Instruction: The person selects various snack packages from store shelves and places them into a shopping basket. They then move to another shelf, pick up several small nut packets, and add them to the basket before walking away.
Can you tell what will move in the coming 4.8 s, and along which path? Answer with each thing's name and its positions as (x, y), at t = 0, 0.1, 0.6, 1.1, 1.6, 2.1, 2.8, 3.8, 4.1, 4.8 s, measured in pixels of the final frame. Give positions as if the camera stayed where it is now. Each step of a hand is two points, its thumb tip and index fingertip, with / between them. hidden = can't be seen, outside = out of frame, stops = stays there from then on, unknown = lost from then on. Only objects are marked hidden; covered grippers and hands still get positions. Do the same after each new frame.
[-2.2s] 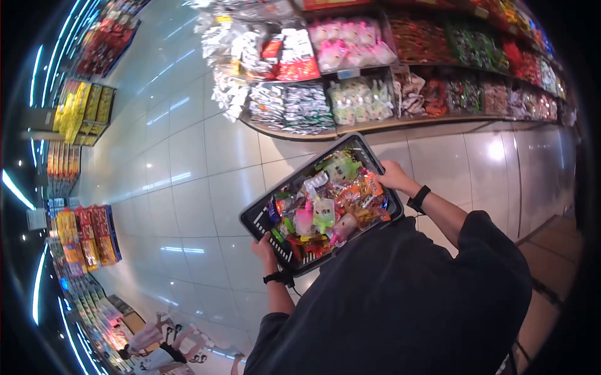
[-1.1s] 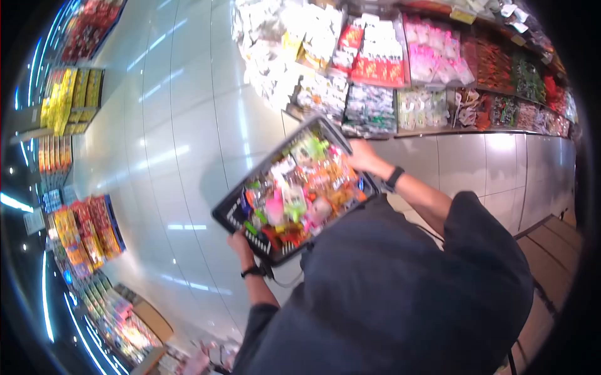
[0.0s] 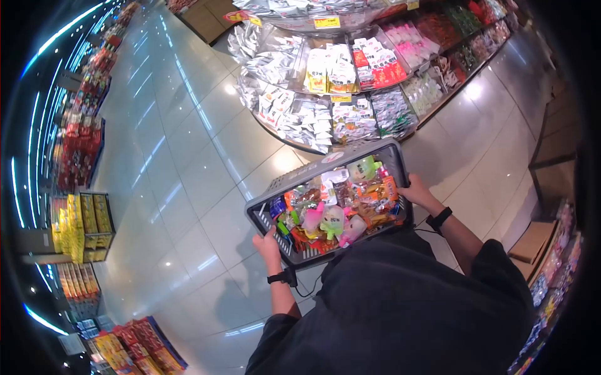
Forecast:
gray shopping basket with pink and green pouches: (331, 204) (328, 198) (315, 193) (328, 206) (412, 189) (471, 140) (464, 89) (454, 90) stops
left hand: (273, 227)/(271, 227) (269, 217)/(267, 217) (257, 196)/(254, 197) (269, 198)/(268, 195) (355, 179)/(351, 178) (428, 133)/(423, 135) (435, 101)/(430, 104) (399, 55)/(384, 48) (394, 58)/(382, 50) (389, 62)/(384, 57)
right hand: (398, 191)/(398, 182) (397, 187)/(400, 180) (381, 200)/(387, 196) (390, 218)/(395, 215) (468, 186)/(468, 197) (507, 127)/(509, 138) (481, 67)/(484, 73) (471, 60)/(473, 66) stops

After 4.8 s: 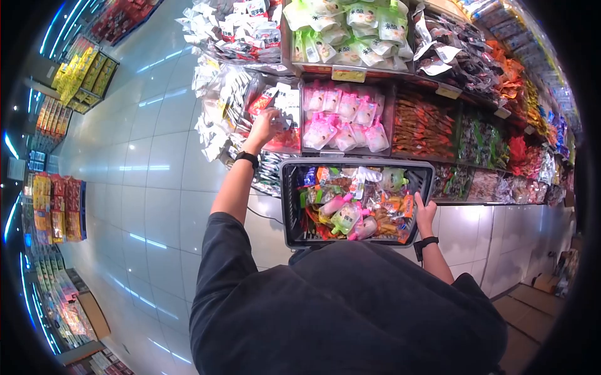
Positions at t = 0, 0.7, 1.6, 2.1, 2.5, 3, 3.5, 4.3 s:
red and white snack packet: (279, 123) (252, 123) (347, 182) stops
left hand: (281, 127)/(279, 119) (236, 120)/(234, 119) (294, 217)/(289, 214) (295, 219)/(291, 216) (294, 219)/(292, 214) (293, 220)/(292, 215) (290, 220)/(288, 216) (299, 219)/(298, 214)
right hand: (417, 193)/(418, 202) (416, 195)/(419, 202) (418, 197)/(416, 202) (419, 198)/(418, 203) (359, 213)/(360, 197) (330, 212)/(325, 191) (332, 215)/(326, 192) (335, 215)/(336, 191)

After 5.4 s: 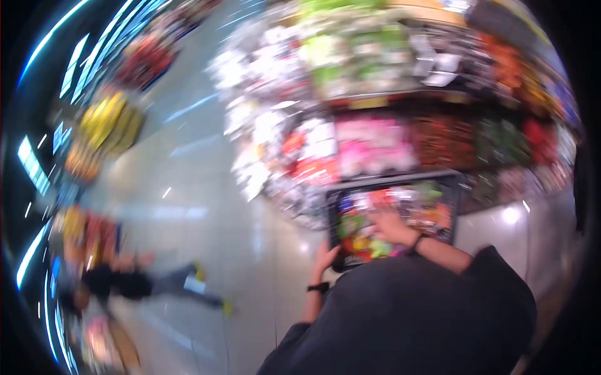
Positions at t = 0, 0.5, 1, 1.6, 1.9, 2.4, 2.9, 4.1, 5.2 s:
left hand: (338, 248)/(331, 243) (327, 247)/(323, 231) (337, 249)/(334, 241) (336, 248)/(327, 233) (337, 249)/(326, 235) (333, 242)/(324, 231) (333, 237)/(330, 235) stops
right hand: (375, 231)/(367, 212) (419, 223)/(421, 207) (450, 220)/(458, 217) (452, 220)/(458, 222) (451, 222)/(458, 220) (449, 220)/(456, 213) (451, 218)/(455, 213) (446, 244)/(451, 245) (448, 240)/(451, 242)

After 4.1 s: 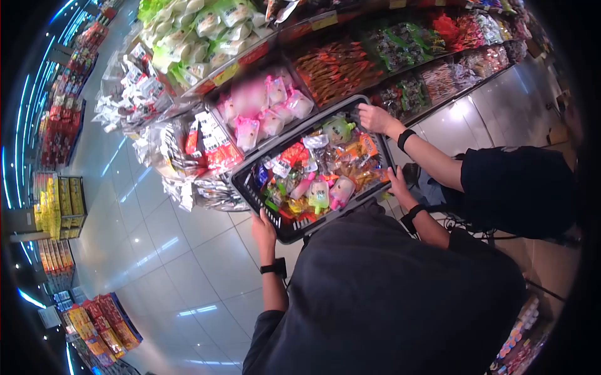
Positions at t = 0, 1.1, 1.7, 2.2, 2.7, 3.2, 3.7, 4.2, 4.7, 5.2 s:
left hand: (263, 210)/(258, 212) (265, 209)/(261, 213) (264, 207)/(258, 208) (265, 208)/(255, 206) (256, 277)/(253, 272) (299, 334)/(299, 336) (193, 295)/(194, 295) (148, 264)/(150, 265) (118, 192)/(119, 194) (114, 109)/(115, 107)
right hand: (388, 168)/(397, 166) (388, 164)/(395, 163) (387, 164)/(393, 163) (388, 162)/(391, 161) (362, 269)/(367, 248) (351, 274)/(353, 274) (284, 263)/(290, 261) (172, 211)/(177, 209) (157, 175)/(161, 178) (147, 128)/(149, 130)

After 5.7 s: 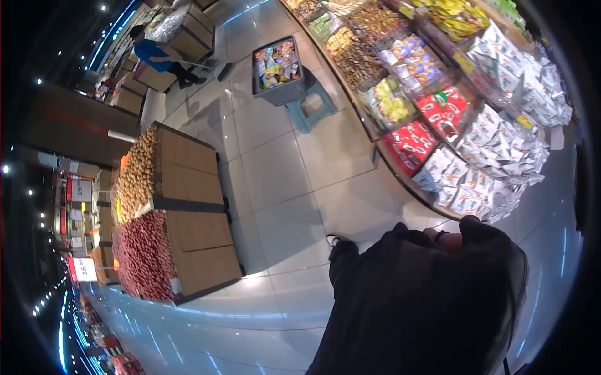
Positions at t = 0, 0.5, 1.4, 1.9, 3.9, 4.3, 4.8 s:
left hand: (340, 313)/(341, 313) (237, 162)/(239, 161) (265, 47)/(268, 48) (278, 45)/(276, 50) unknown
right hand: (418, 242)/(423, 242) (342, 188)/(348, 193) (277, 91)/(287, 98) (283, 93)/(288, 98) unknown

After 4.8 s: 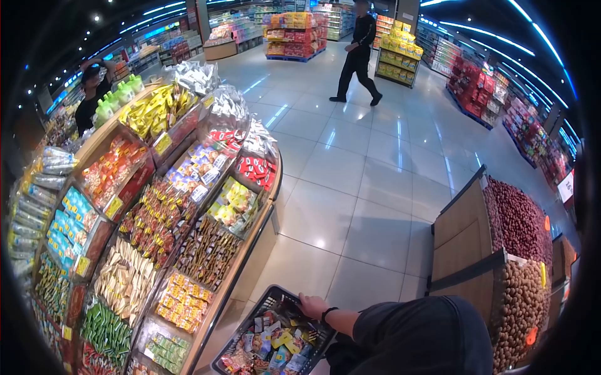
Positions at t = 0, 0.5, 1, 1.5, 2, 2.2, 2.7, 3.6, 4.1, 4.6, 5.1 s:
gray shopping basket with nut packets: (274, 339) (274, 339) (278, 344) (280, 347) (282, 348) (290, 357) outside outside outside (255, 363) (260, 310)
left hand: (237, 370)/outside outside outside outside outside outside outside outside outside outside (229, 369)/(226, 367)
right hand: (297, 305)/(302, 300) (297, 305)/(302, 299) (293, 306)/(296, 299) (296, 309)/(297, 299) (303, 310)/(302, 305) (310, 309)/(308, 304) (285, 370)/(278, 364) (266, 364)/(262, 357) (300, 332)/(295, 325) (294, 312)/(294, 304) (280, 246)/(280, 240)

